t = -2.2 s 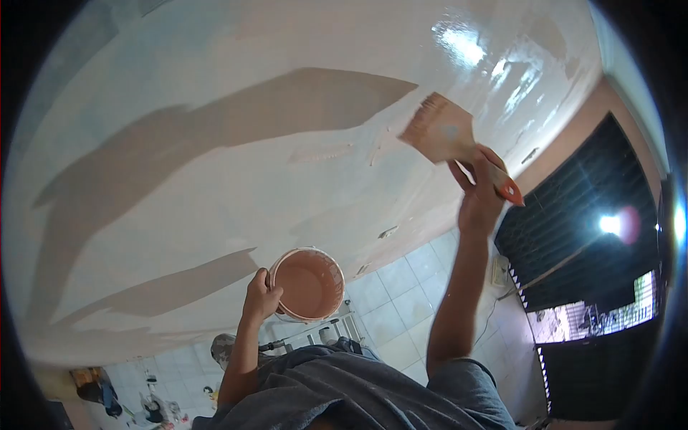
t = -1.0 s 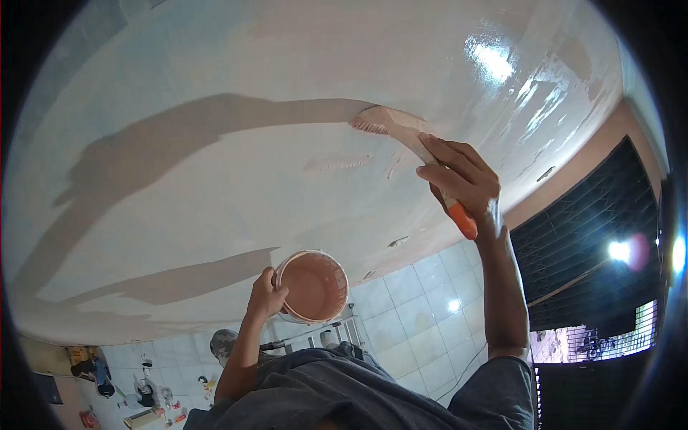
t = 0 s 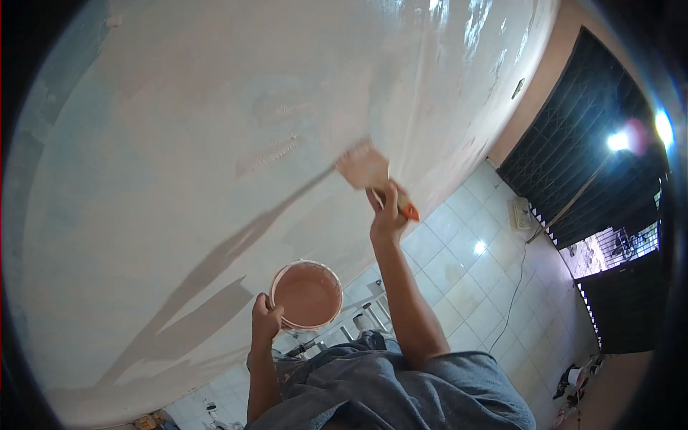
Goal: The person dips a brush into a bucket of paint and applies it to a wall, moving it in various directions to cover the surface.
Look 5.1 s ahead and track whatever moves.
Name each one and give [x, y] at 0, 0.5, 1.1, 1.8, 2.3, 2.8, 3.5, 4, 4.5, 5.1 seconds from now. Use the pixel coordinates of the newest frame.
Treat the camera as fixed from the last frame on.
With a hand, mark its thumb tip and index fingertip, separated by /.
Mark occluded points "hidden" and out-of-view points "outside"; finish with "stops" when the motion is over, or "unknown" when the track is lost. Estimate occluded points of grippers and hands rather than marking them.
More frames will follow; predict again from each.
wide paintbrush with orange-tipped handle: [375, 177] [409, 50] [440, 29] [435, 37] [421, 83] outside [425, 89] [355, 91] [345, 159] [342, 185]
right hand: [390, 180]/[388, 176] [439, 72]/[430, 65] [460, 39]/[452, 34] [455, 36]/[448, 37] [444, 84]/[435, 79] [457, 8]/[446, 5] [446, 95]/[439, 91] [386, 112]/[379, 103] [359, 163]/[358, 160] [360, 193]/[358, 188]

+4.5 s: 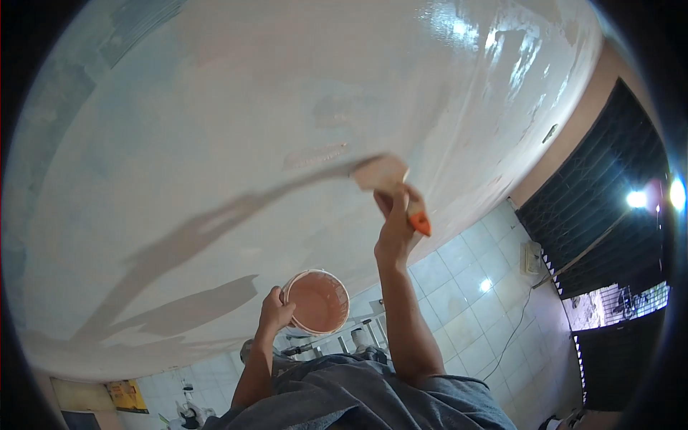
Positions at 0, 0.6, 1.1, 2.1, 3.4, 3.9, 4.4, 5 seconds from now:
wide paintbrush with orange-tipped handle: [390, 183] [381, 207] [403, 77] [361, 129] [363, 71] outside [368, 25] [414, 59]
right hand: [404, 190]/[401, 186] [397, 218]/[395, 213] [433, 109]/[426, 94] [381, 162]/[380, 151] [393, 115]/[385, 104] [395, 33]/[384, 24] [388, 71]/[376, 60] [429, 101]/[417, 90]

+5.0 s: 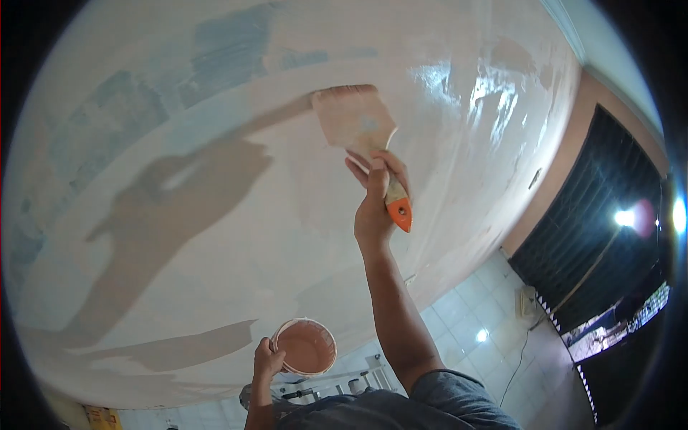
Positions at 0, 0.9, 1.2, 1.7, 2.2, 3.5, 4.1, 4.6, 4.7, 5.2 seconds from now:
wide paintbrush with orange-tipped handle: [368, 138] [379, 275] [402, 192] [394, 261] [425, 150] outside outside outside outside outside
small white paint bucket: [304, 347] [303, 346] [304, 345] [302, 344] [291, 327] [288, 342] [296, 339] [294, 334] stops
left hand: [281, 352]/[274, 350] [277, 351]/[272, 347] [279, 348]/[274, 345] [280, 346]/[271, 345] [274, 340]/[266, 337] [266, 347]/[259, 346] [269, 345]/[264, 342] [269, 344]/[262, 341] [268, 344]/[261, 341] [267, 339]/[261, 331]
right hand: [379, 170]/[372, 162] [386, 280]/[381, 276] [416, 197]/[407, 194] [408, 265]/[405, 260] [451, 169]/[447, 160] outside outside outside outside outside

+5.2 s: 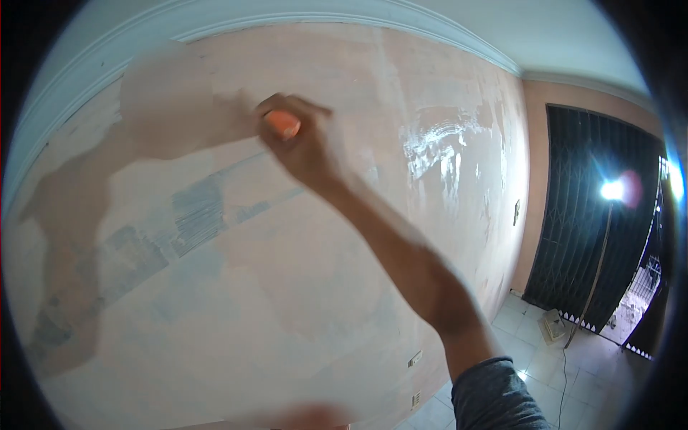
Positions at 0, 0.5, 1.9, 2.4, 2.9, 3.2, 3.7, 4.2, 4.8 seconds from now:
wide paintbrush with orange-tipped handle: [277, 121] [413, 228] [312, 407] [314, 410] [338, 395] [334, 390] [263, 198] [183, 73] [203, 68]
small white paint bucket: [316, 422] hidden [311, 419] [309, 419] [303, 419] [305, 417] [312, 416] [310, 410] [305, 411]
right hand: [269, 124]/[268, 114] [432, 231]/[432, 225] [305, 408]/[308, 405] [309, 412]/[313, 409] [344, 387]/[345, 385] [347, 381]/[345, 379] [291, 197]/[286, 187] [191, 59]/[198, 56] [212, 55]/[216, 51]

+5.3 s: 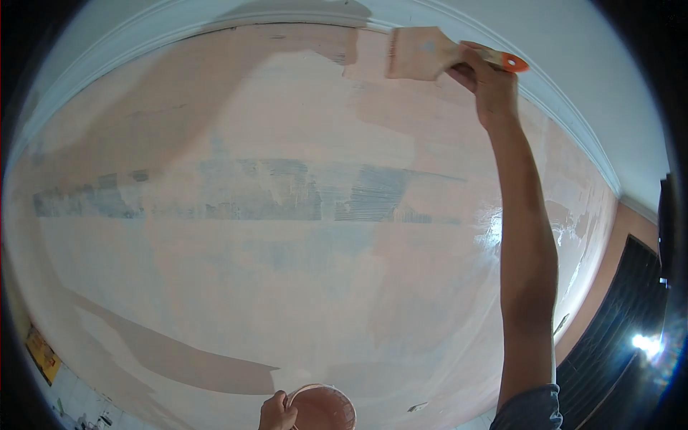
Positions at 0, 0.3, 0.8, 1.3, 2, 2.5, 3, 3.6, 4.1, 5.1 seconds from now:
wide paintbrush with orange-tipped handle: [446, 54] [392, 42] [491, 84] [503, 84] [307, 14] [448, 60] [530, 105] [293, 31] [486, 94] [253, 87]
right hand: [466, 49]/[463, 47] [409, 35]/[408, 33] [505, 82]/[503, 78] [499, 76]/[507, 82] [316, 1]/[319, 13] [463, 54]/[463, 51] [529, 97]/[531, 99] [305, 42]/[305, 43] [494, 88]/[494, 85] [261, 99]/[268, 89]

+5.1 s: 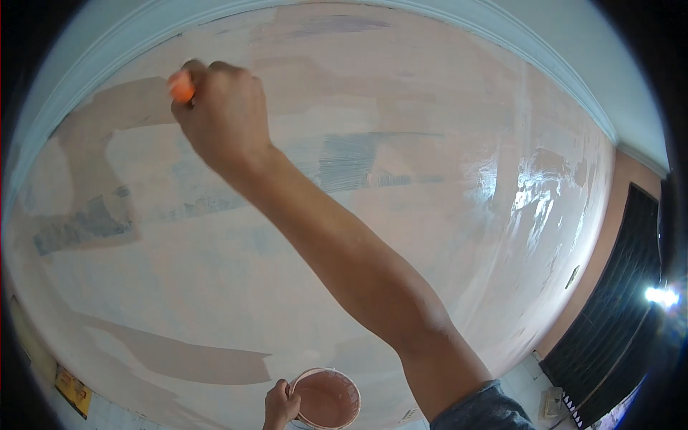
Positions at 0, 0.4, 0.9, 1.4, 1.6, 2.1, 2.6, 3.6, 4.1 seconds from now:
wide paintbrush with orange-tipped handle: [183, 86] [433, 73] [468, 90] [237, 84] [367, 80] [531, 115] [427, 75] [516, 85] [454, 99]
small white paint bucket: [325, 399] [329, 396] [337, 394] [339, 394] [336, 394] [332, 394] [335, 394] stops
left hand: [295, 396]/[288, 396] [297, 391]/[291, 391] [305, 388]/[299, 386] [308, 390]/[302, 390] [304, 388]/[299, 387] stops
right hand: [193, 95]/[197, 84] [438, 66]/[438, 61] [458, 84]/[462, 82] [236, 101]/[243, 86] [368, 74]/[375, 78] [527, 111]/[530, 107] [431, 75]/[433, 72] [507, 83]/[510, 77] [455, 104]/[460, 93]

